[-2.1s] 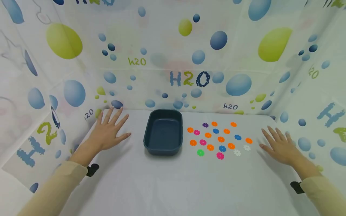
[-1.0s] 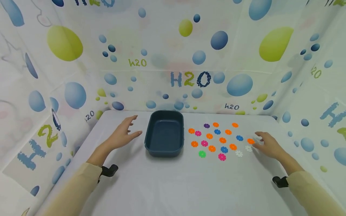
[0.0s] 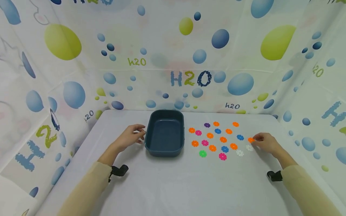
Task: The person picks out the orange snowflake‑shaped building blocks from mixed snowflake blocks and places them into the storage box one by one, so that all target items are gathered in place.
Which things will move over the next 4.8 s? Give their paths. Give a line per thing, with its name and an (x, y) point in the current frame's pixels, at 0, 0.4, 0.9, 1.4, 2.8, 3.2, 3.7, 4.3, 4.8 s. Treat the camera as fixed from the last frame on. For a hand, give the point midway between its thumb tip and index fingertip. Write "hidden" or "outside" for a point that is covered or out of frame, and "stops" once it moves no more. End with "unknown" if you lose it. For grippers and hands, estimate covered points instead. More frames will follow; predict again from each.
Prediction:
orange snowflake block: (251, 140) (251, 139) (251, 140) (242, 136) (208, 132) (196, 133) (183, 134) (167, 135) (158, 137)
right hand: (248, 141) (250, 141) (250, 140) (239, 135) (205, 131) (192, 132) (180, 133) (164, 134) (154, 135)

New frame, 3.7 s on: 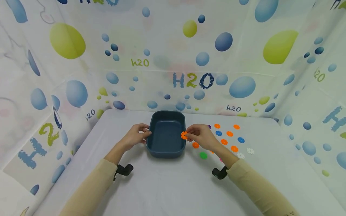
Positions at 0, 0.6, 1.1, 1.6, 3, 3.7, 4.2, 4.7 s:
orange snowflake block: (184, 136) (168, 136) (159, 137) (157, 141) stops
right hand: (181, 135) (165, 135) (156, 136) (154, 139) (153, 142) (156, 138) (168, 136) (189, 128)

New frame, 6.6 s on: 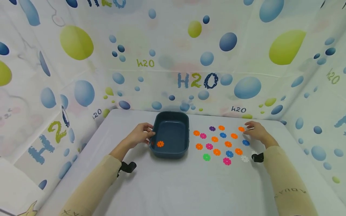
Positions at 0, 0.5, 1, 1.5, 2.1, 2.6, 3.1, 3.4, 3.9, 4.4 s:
orange snowflake block: (242, 129) (241, 129) (241, 127) (243, 126) (237, 122) (228, 123) (215, 122) (203, 124) (190, 130) (178, 132)
right hand: (240, 129) (239, 129) (239, 127) (240, 125) (235, 120) (225, 121) (212, 121) (200, 123) (187, 128) (176, 131)

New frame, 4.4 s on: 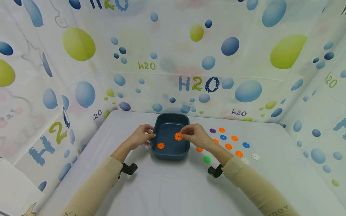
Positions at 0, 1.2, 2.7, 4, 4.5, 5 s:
orange snowflake block: (178, 136) (161, 138) stops
right hand: (176, 135) (159, 137) (159, 139) (163, 136) (182, 136) (208, 135)

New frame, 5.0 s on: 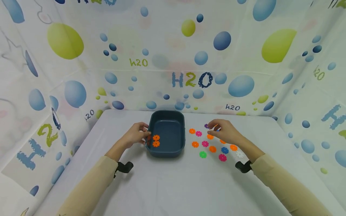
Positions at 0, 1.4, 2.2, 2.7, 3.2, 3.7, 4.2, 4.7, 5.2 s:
orange snowflake block: (234, 148) (234, 148) (233, 147) (226, 137) (209, 129) (188, 127) (174, 126) (161, 125) (158, 126)
right hand: (203, 130) (229, 147) (229, 145) (222, 135) (206, 128) (185, 126) (170, 125) (157, 123) (154, 124)

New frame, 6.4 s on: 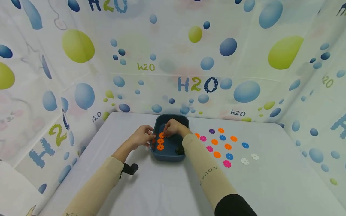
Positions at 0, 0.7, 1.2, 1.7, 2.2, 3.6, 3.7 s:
right hand: (160, 134) (159, 126) (164, 123) (181, 128) (202, 130) (231, 135) (230, 136)

